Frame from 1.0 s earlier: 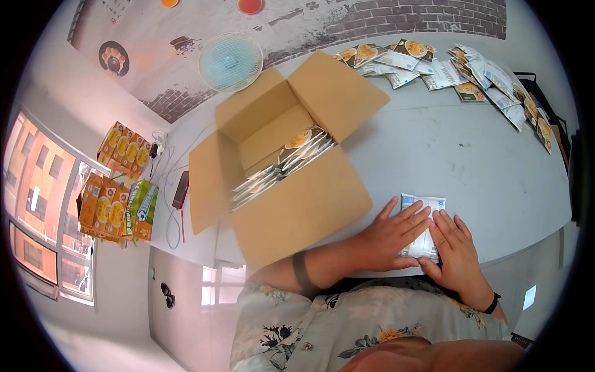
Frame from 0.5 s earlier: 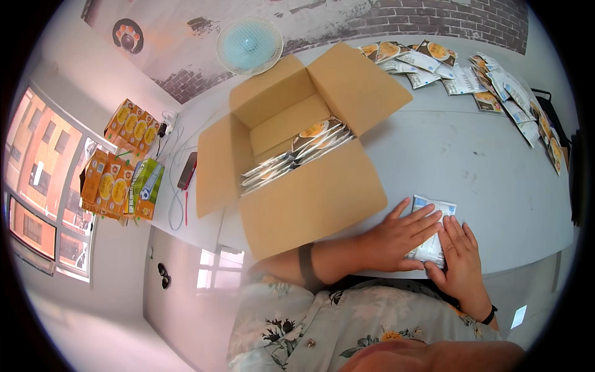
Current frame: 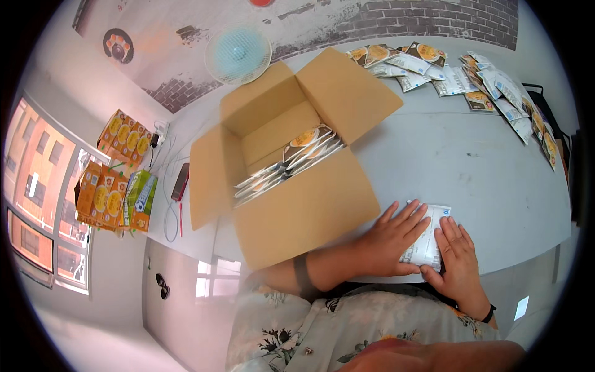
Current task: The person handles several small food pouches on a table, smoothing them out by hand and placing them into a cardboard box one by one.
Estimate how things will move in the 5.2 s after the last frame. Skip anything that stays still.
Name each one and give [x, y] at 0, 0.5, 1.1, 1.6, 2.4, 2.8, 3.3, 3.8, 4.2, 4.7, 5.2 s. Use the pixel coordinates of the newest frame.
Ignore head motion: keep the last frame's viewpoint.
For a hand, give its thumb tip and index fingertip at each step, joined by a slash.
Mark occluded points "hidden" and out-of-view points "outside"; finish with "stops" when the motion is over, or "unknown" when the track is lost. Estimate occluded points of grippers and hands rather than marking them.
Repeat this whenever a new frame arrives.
left hand: [414, 270]/[426, 218] [416, 273]/[432, 226] [414, 263]/[428, 229] [415, 260]/[428, 225] [411, 264]/[428, 226] [408, 258]/[423, 222] [409, 255]/[427, 224] [402, 251]/[410, 232] [410, 263]/[427, 229] [410, 258]/[424, 224] [413, 251]/[425, 219]
right hand: [426, 268]/[439, 229] [422, 272]/[440, 229] [433, 263]/[441, 240] [428, 267]/[439, 242] [419, 274]/[429, 243] [424, 265]/[437, 231] [424, 262]/[437, 229] [428, 260]/[446, 230] [417, 274]/[436, 235] stops

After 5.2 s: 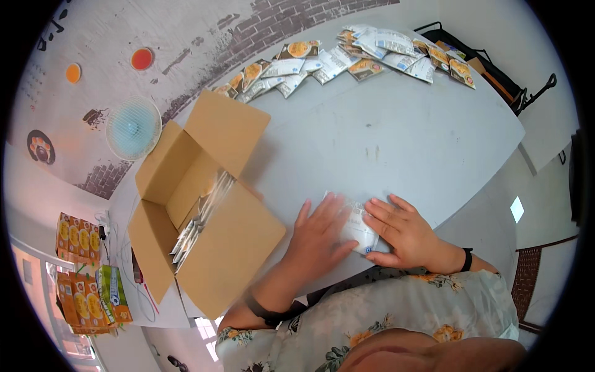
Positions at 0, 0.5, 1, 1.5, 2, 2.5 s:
left hand: [351, 242]/[347, 209] [358, 248]/[351, 213] [357, 258]/[358, 217] [357, 260]/[361, 218] [358, 253]/[354, 216] [362, 257]/[360, 218]
right hand: [370, 255]/[368, 217] [374, 251]/[369, 213] [372, 252]/[364, 212] [370, 251]/[365, 214] [378, 236]/[373, 206] [372, 259]/[366, 218]

